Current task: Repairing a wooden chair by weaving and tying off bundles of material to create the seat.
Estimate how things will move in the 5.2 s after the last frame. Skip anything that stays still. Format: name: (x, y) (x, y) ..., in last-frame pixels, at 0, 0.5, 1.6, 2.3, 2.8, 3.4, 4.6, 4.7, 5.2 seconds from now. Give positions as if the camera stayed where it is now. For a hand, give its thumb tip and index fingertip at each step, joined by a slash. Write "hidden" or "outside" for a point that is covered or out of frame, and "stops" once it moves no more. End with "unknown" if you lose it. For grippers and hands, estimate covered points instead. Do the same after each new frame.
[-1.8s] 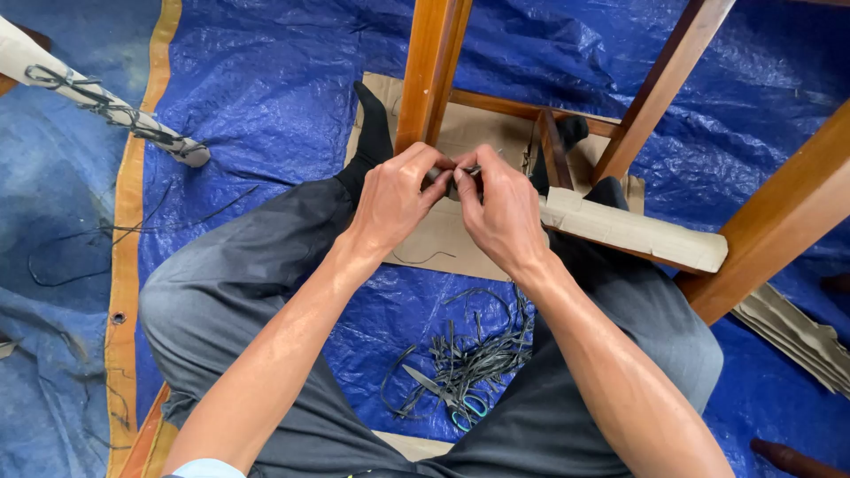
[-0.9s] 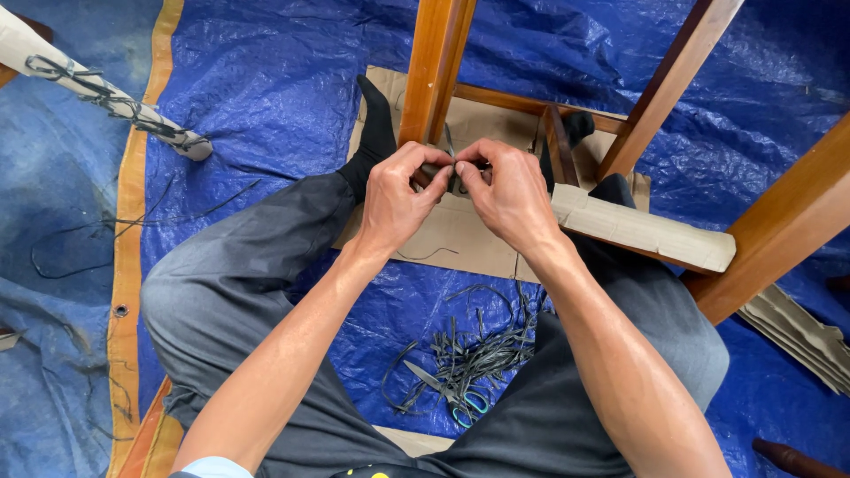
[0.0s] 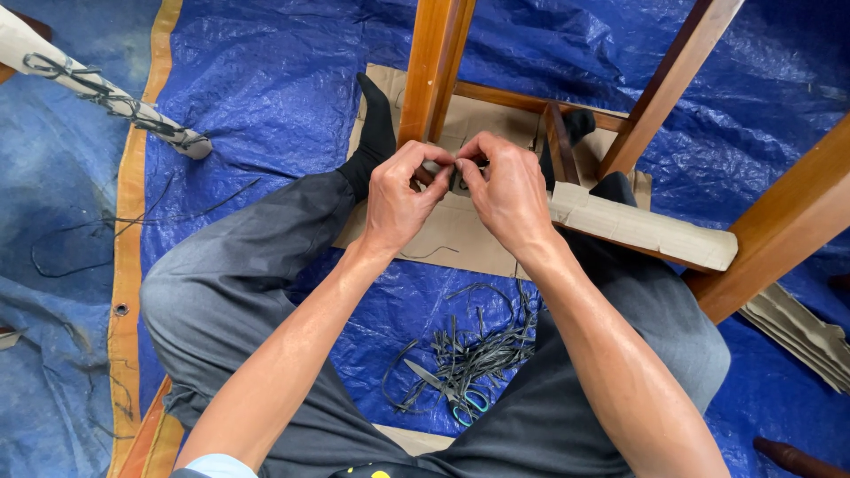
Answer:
left hand: (449, 169)/(447, 159) (446, 164)/(441, 155) (445, 168)/(438, 158) (442, 173)/(439, 164) (447, 176)/(442, 164) (454, 179)/(446, 162) (441, 188)/(432, 194) (441, 188)/(431, 192) (417, 269)/(414, 264)
right hand: (459, 162)/(464, 159) (452, 169)/(457, 159) (461, 163)/(463, 158) (463, 163)/(464, 163) (458, 164)/(459, 164) (462, 163)/(462, 167) (467, 146)/(473, 143) (467, 145)/(475, 141) (572, 126)/(576, 126)

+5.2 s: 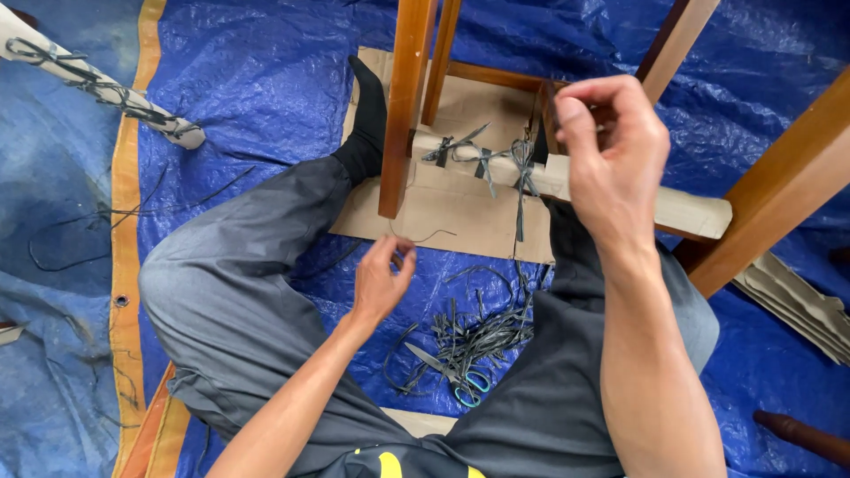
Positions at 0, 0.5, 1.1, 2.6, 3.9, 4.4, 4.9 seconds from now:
dark gray plastic tie strip: hidden hidden hidden (517, 270) (616, 216) (638, 175) (629, 160)
left hand: (413, 253)/(410, 248) (476, 348)/(474, 336) (463, 335)/(461, 317) (615, 181)/(627, 168) (638, 179)/(621, 170) (636, 164)/(620, 163) (635, 188)/(626, 181)
right hand: (563, 97)/(568, 97) (636, 190)/(633, 193) (672, 197)/(667, 198) (534, 251)/(521, 245) (622, 230)/(597, 232) (688, 140)/(657, 150) (654, 82)/(627, 96)

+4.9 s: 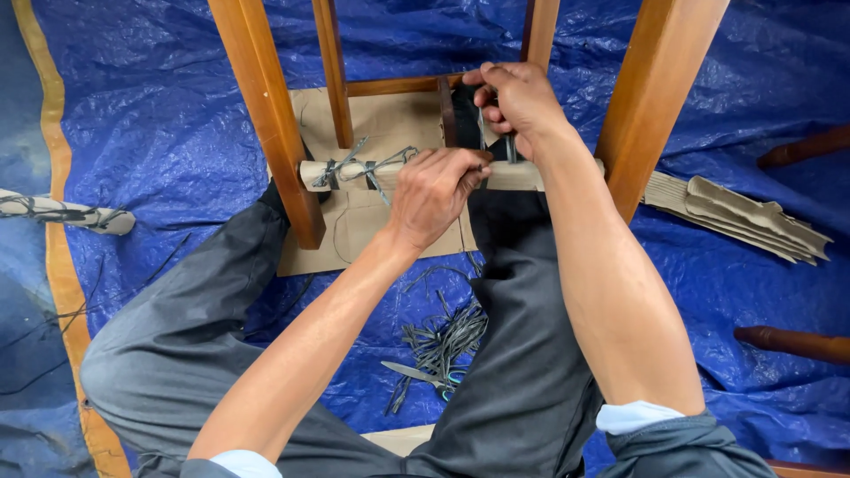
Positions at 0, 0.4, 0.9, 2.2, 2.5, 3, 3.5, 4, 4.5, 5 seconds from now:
dark gray plastic tie strip: (485, 143) (478, 169) (481, 172) (482, 154) (460, 145) (460, 145) (478, 127) (489, 140) (477, 163) (476, 152)
left hand: (488, 170)/(477, 167) (481, 152)/(463, 155) (479, 145)/(462, 151) (472, 141)/(479, 137) (472, 145)/(477, 143) (451, 126)/(452, 123) (460, 105)/(466, 100) (470, 177)/(472, 132) (461, 169)/(459, 140) (464, 160)/(462, 157)
right hand: (487, 65)/(471, 84) (535, 180)/(513, 194) (473, 201)/(459, 203) (511, 132)/(495, 126) (478, 166)/(477, 152) (478, 150)/(473, 150) (475, 155)/(480, 172) (481, 154)/(473, 164) (479, 168)/(485, 159) (484, 148)/(491, 140)

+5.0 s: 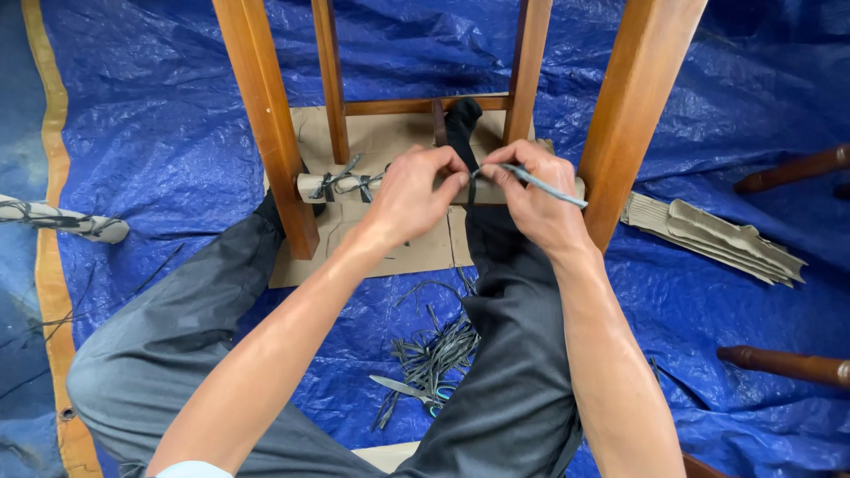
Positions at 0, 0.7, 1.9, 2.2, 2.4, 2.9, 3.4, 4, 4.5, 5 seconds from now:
dark gray plastic tie strip: (475, 175) (478, 181) (469, 205) (470, 196) (474, 193) (476, 192) (474, 196) (472, 187) (487, 185) (487, 185)
left hand: (465, 182)/(463, 180) (460, 220)/(457, 213) (462, 206)/(470, 173) (469, 198)/(459, 174) (465, 188)/(463, 166) (470, 185)/(471, 179) (459, 174)/(446, 172) (450, 156)/(443, 151) (329, 315)/(322, 300) (367, 354)/(363, 339)
right hand: (484, 173)/(490, 165) (479, 164)/(491, 165) (476, 193)/(478, 198) (481, 196)/(480, 186) (479, 188)/(487, 174) (483, 185)/(496, 177) (486, 207)/(498, 203) (489, 211)/(502, 207) (513, 213)/(520, 217) (396, 432)/(403, 427)

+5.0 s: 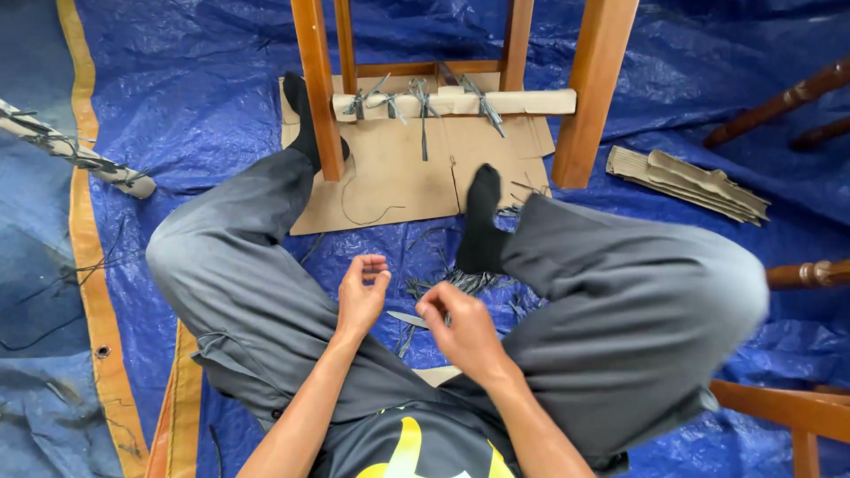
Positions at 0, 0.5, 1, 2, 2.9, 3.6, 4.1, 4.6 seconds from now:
bundle of dark gray plastic strips: (458, 284) (458, 284) (463, 258) (414, 236) (423, 227) (417, 225) (419, 227) (430, 213)
left hand: (386, 272)/(381, 259) (437, 284)/(434, 270) (442, 284)/(438, 274) (412, 265)/(403, 256) (440, 260)/(434, 262) (425, 268)/(423, 263) (444, 278)/(440, 268) (437, 251)/(438, 244)
right hand: (422, 304)/(428, 303) (454, 284)/(461, 272) (448, 265)/(489, 291) (421, 270)/(433, 262) (446, 261)/(445, 263) (458, 249)/(459, 244) (458, 254)/(454, 253) (474, 236)/(470, 237)

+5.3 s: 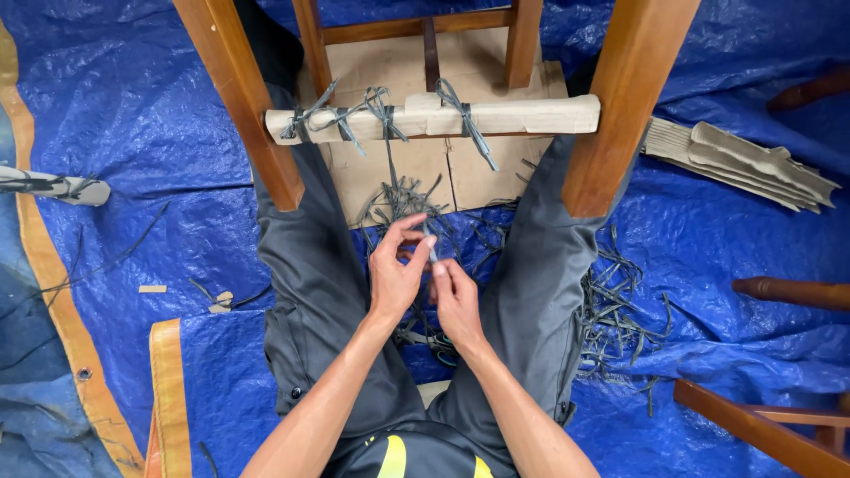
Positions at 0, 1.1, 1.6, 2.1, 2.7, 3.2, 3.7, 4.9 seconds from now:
dark gray plastic tie strip: (430, 250) (498, 99) (498, 83) (510, 115) (505, 97) (498, 112) (493, 111) (498, 101)
left hand: (431, 241)/(424, 217) (492, 102)/(480, 98) (497, 102)/(484, 96) (490, 119)/(488, 107) (499, 122)/(501, 109) (499, 102)/(486, 94) (491, 91)/(477, 87) (495, 113)/(495, 105)
right hand: (433, 269)/(425, 274) (510, 127)/(495, 129) (496, 145)/(484, 157) (532, 74)/(516, 91) (517, 4)/(505, 28) (555, 147)/(544, 145) (484, 145)/(471, 155) (498, 105)/(495, 96)

